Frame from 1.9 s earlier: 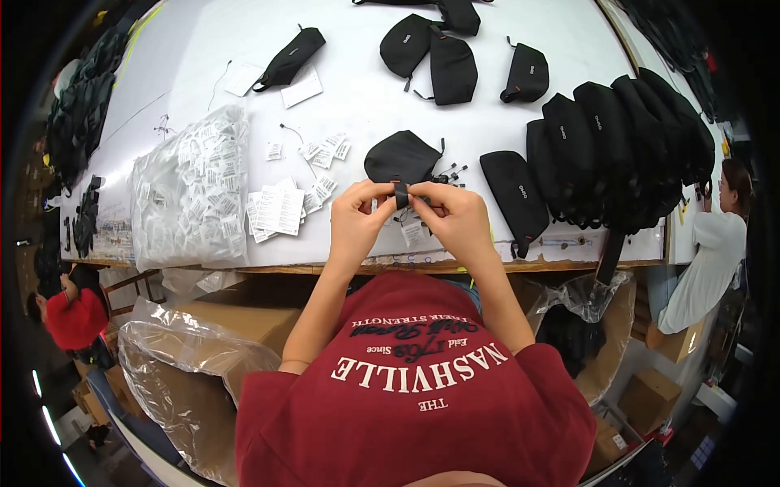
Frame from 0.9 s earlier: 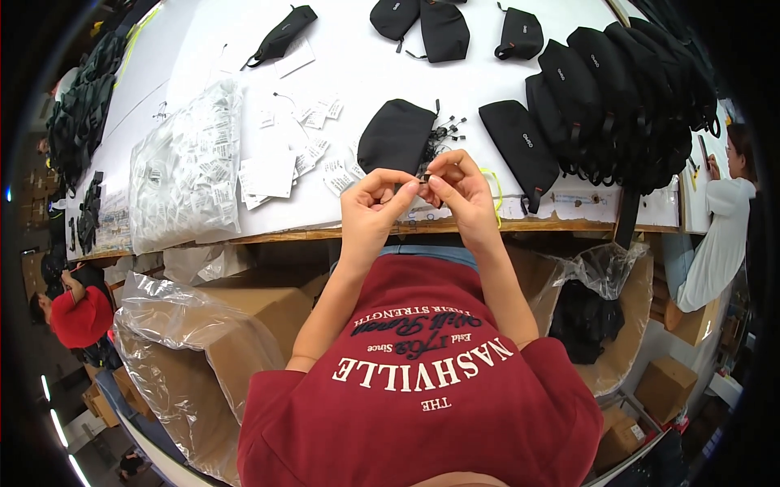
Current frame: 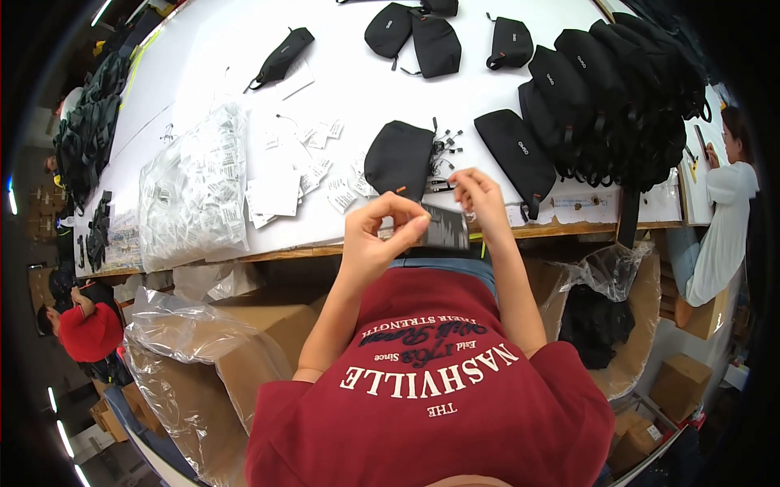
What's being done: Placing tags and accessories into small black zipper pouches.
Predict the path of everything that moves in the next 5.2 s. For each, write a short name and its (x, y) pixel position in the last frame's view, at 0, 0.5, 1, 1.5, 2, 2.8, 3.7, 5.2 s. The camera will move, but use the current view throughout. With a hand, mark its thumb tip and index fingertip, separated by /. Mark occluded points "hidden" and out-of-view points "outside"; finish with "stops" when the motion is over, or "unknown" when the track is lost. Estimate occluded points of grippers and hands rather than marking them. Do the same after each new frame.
black zipper pouch: (399, 159) (400, 175) (409, 219) (401, 225) (405, 226) (405, 242) (373, 246) (395, 263)
black and white hang tag: (444, 228) hidden hidden hidden hidden hidden (514, 203) hidden
left hand: (423, 222)/(420, 222) (388, 210)/(404, 193) (391, 236)/(402, 217) (391, 238)/(395, 221) (394, 247)/(396, 237) (391, 256)/(400, 242) (350, 254)/(343, 245) (337, 201)/(329, 197)
right hand: (455, 175)/(444, 183) (431, 200)/(442, 200) (440, 225)/(450, 222) (430, 238)/(438, 232) (429, 238)/(431, 232) (425, 251)/(422, 243) (531, 199)/(494, 182) (422, 283)/(425, 268)

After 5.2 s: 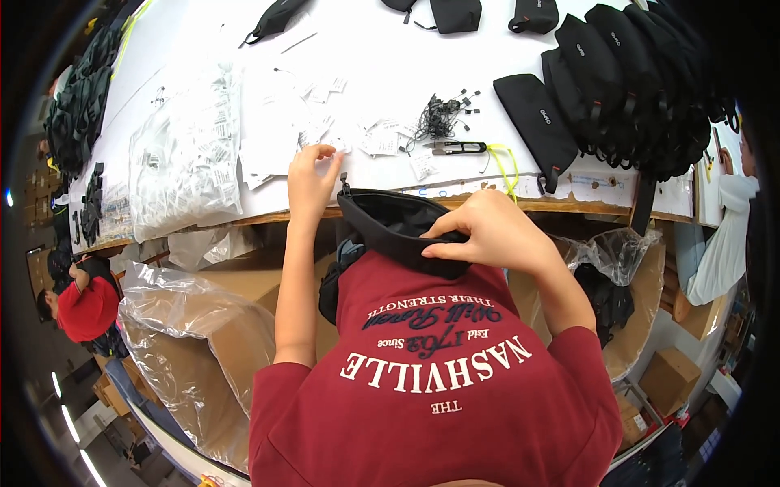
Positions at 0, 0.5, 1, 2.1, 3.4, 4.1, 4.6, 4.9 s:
black zipper pouch: (402, 229) (392, 197) (347, 164) (404, 208) (412, 195) (443, 203) (530, 123) (520, 122)
small white desiccant packet: (327, 149) (386, 193) hidden hidden hidden hidden hidden hidden
left hand: (339, 158)/(330, 154) (370, 192)/(354, 157) (328, 159)/(337, 143) (404, 189)/(413, 167) (387, 208)/(324, 127) (406, 218)/(410, 184) (292, 150)/(260, 137) (274, 153)/(245, 139)
right hand: (432, 252)/(435, 236) (432, 228)/(430, 215) (408, 206)/(424, 196) (447, 152)/(450, 142) (470, 190)/(452, 186) (494, 204)/(492, 182) (564, 140)/(574, 139) (512, 133)/(520, 128)

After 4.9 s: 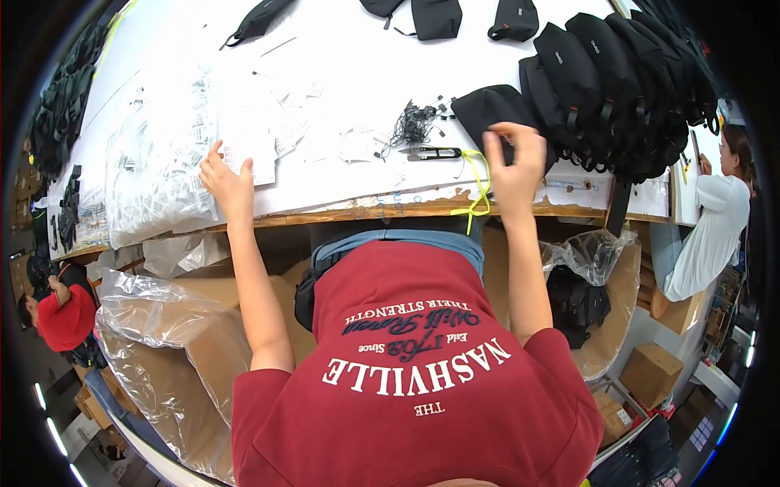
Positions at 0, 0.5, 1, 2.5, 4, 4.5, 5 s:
black and white hang tag: (247, 158) (233, 160) (289, 164) (350, 176) (356, 170) (363, 193) (359, 168)
black tag string fastener: hidden hidden (422, 54) (420, 62) (365, 143) (362, 158) (372, 153)
left hand: (249, 159)/(222, 145) (230, 151)/(216, 157) (291, 153)/(276, 137) (352, 162)/(352, 152) (358, 174)/(352, 158) (345, 164)/(357, 162) (359, 131)/(360, 131)
right hand: (488, 139)/(496, 134) (388, 152)/(388, 148) (421, 59)/(420, 49) (428, 63)/(424, 34) (373, 151)/(374, 134) (369, 161)/(372, 158) (387, 162)/(383, 167)

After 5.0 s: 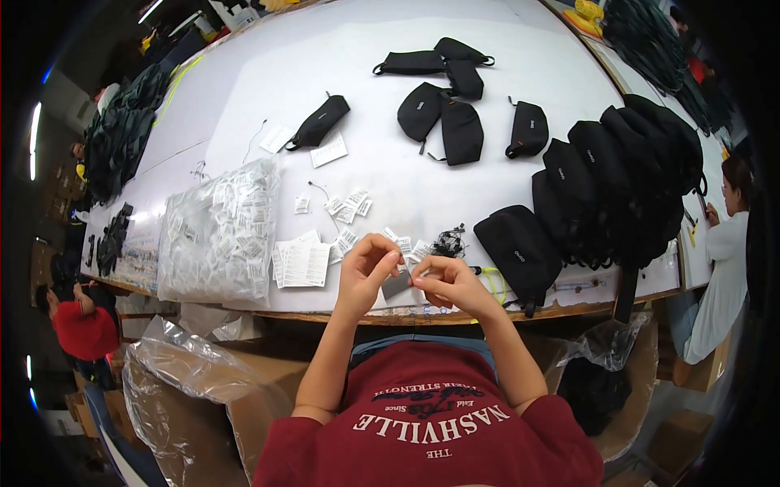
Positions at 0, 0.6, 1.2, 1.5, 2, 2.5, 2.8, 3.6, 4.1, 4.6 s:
black zipper pouch: (462, 133) (469, 131) (412, 174) (390, 207) (394, 253) (393, 264) (391, 268) (392, 259) stops
black zipper pouch: (419, 111) (417, 112) (416, 150) (400, 172) stops
black and white hang tag: (396, 284) (490, 276) (461, 276) (458, 288) (430, 303) (402, 318) (411, 327) (414, 319) (414, 323) (419, 324)
black tag string fastener: (407, 273) (505, 263) (469, 260) (481, 276) (418, 283) (404, 302) (411, 307) (426, 294) (425, 306) (428, 310)
left hand: (398, 255)/(398, 254) (465, 140)/(448, 133) (379, 170)/(401, 152) (393, 245)/(416, 225) (404, 285)/(402, 276) (386, 295)/(387, 291) (392, 295)/(396, 295) (417, 296)/(415, 296) (419, 304)/(416, 299) (423, 306)/(420, 305)
right hand: (418, 281)/(415, 284) (506, 262)/(501, 266) (473, 264)/(469, 268) (485, 284)/(483, 288) (424, 288)/(426, 288) (420, 307)/(427, 300) (432, 310)/(434, 302) (434, 289)/(432, 290) (427, 301)/(426, 302) (431, 302)/(428, 302)

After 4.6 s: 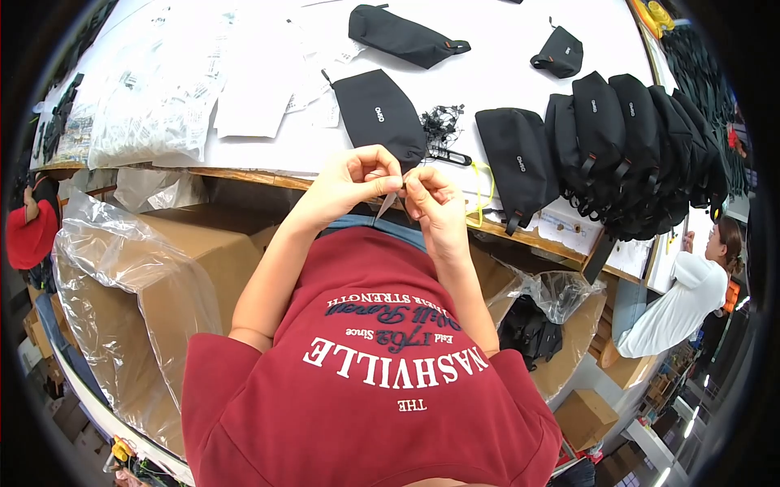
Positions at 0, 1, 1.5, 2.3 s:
black zipper pouch: (379, 116) (382, 160) (376, 178) (332, 168)
black and white hang tag: (388, 205) hidden hidden (445, 202)
left hand: (400, 182)/(395, 180) (363, 177)/(377, 152) (359, 191)/(372, 175) (310, 174)/(305, 167)
right hand: (410, 180)/(405, 180) (405, 151)/(398, 138) (388, 171)/(382, 157) (441, 233)/(422, 186)

